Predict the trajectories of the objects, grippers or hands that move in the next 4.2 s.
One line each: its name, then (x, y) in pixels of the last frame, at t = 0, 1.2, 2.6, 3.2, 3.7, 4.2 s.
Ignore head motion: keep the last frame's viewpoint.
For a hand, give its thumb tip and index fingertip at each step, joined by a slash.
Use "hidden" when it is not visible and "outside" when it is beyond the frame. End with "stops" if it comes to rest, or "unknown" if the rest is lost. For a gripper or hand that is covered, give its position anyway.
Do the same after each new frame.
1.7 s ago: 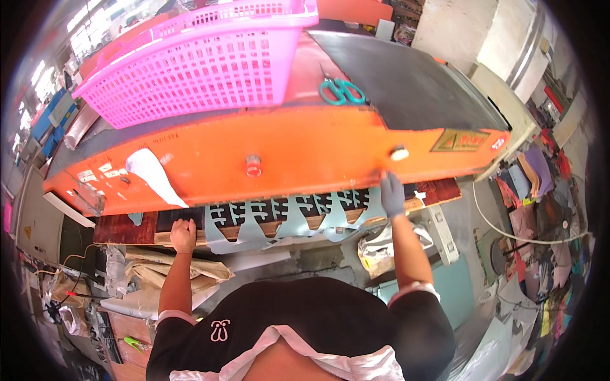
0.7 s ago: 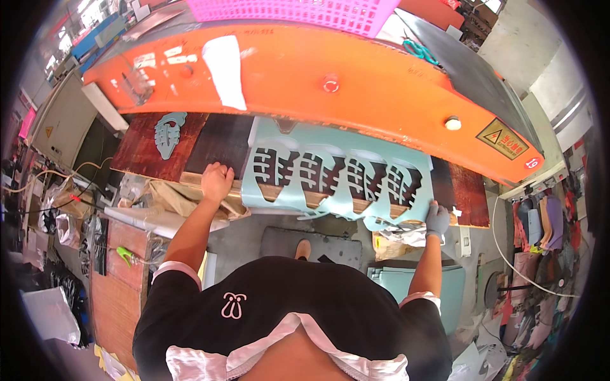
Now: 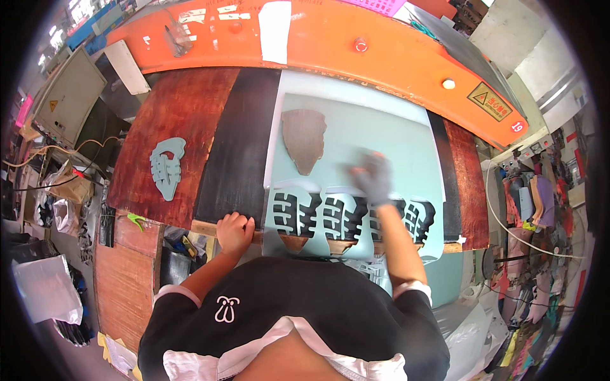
shield-shaped metal cutting die: (303, 138) (347, 158) (347, 97) hidden hidden (345, 94)
large teal material sheet: (355, 176) (355, 176) (386, 123) (376, 94) (366, 107) (367, 129)
red wooden sliding table with black mat: (310, 160) (311, 174) (342, 132) (352, 107) (350, 107) (342, 127)
left hand: (252, 218)/(246, 225) (274, 199)/(275, 186) (268, 151)/(257, 160) (276, 90)/(269, 97) (278, 89)/(269, 96) (275, 139)/(262, 147)
right hand: (356, 174)/(371, 158) (329, 174)/(348, 154) (404, 167)/(408, 166) (430, 120)/(430, 122) (424, 125)/(425, 132) (441, 170)/(439, 177)

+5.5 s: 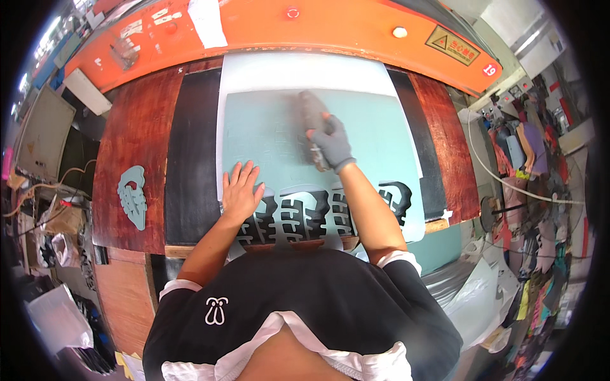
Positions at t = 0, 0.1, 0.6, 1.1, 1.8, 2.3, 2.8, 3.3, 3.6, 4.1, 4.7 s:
shield-shaped metal cutting die: (315, 126) (333, 126) (341, 133) (340, 135) (330, 155) (334, 168) (339, 182) (343, 196) (357, 246) (352, 263) (395, 255)
large teal material sheet: (319, 171) (319, 171) (319, 171) (317, 173) (324, 211) (323, 216) (321, 213) (332, 255) (333, 291) (340, 314) (340, 314)
red wooden sliding table with black mat: (291, 152) (291, 152) (291, 152) (294, 159) (314, 216) (319, 220) (319, 216) (320, 274) (313, 315) (335, 338) (335, 338)
right hand: (307, 136)/(323, 116) (320, 139)/(337, 118) (325, 151)/(345, 128) (385, 215)/(395, 209) (403, 196)/(405, 191) (411, 188)/(412, 184) (409, 189)/(410, 188) (426, 245)/(424, 243) (425, 281)/(430, 276) (338, 295)/(359, 271) (386, 283)/(401, 258)

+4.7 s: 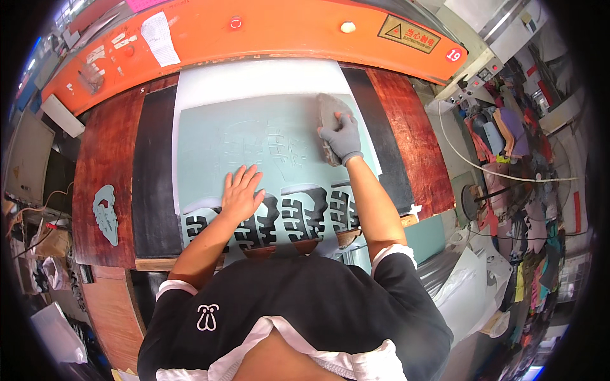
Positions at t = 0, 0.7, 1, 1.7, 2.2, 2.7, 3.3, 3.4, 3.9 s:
shield-shaped metal cutting die: (333, 124) (335, 140) (335, 140) (328, 137) hidden hidden hidden (340, 209) (428, 308)
large teal material sheet: (276, 171) (276, 171) (276, 171) (277, 186) (272, 200) (281, 222) (289, 233) (293, 244) (304, 293)
red wooden sliding table with black mat: (262, 157) (262, 157) (262, 157) (266, 187) (265, 199) (284, 217) (285, 222) (285, 234) (289, 286)
left hand: (262, 193)/(259, 175) (264, 192)/(260, 175) (223, 196)/(221, 182) (179, 241)/(179, 241) (177, 238)/(176, 238) (174, 237)/(173, 240) (189, 262)/(187, 265) (197, 282)/(196, 286) (240, 354)/(239, 358)
right hand: (320, 131)/(336, 117) (325, 141)/(341, 129) (379, 183)/(390, 176) (381, 198)/(386, 199) (387, 143)/(383, 142) (367, 192)/(368, 192) (380, 214)/(382, 216) (387, 229)/(388, 232) (368, 282)/(387, 266)

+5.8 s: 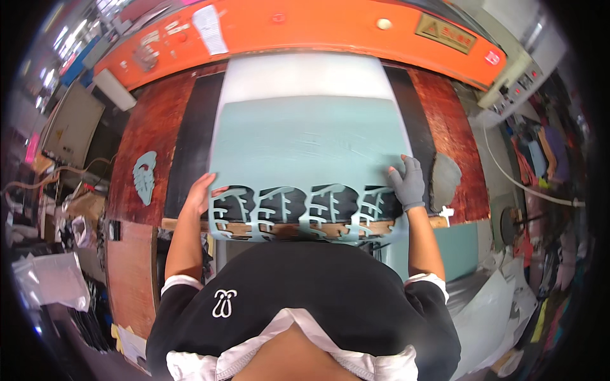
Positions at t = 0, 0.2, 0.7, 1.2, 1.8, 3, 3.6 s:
large teal material sheet: (307, 162) (302, 165) (315, 160) (302, 167) (317, 159) (319, 159) (310, 162)
teal slotted cut-out piece: hidden (240, 157) (241, 137) (318, 37) hidden hidden hidden
teal slotted cut-out piece: hidden hidden hidden (283, 151) (280, 151) (276, 147) (344, 44)
left hand: (214, 174)/(220, 174) (219, 164)/(229, 165) (216, 165)/(223, 165) (220, 168)/(219, 168) (253, 151)/(252, 155) (252, 149)/(252, 145) (265, 162)/(261, 145)
right hand: (391, 172)/(402, 160) (313, 164)/(316, 142) (249, 131)/(255, 126) (323, 19)/(321, 14) (279, 158)/(280, 153) (284, 153)/(284, 144) (364, 19)/(360, 26)

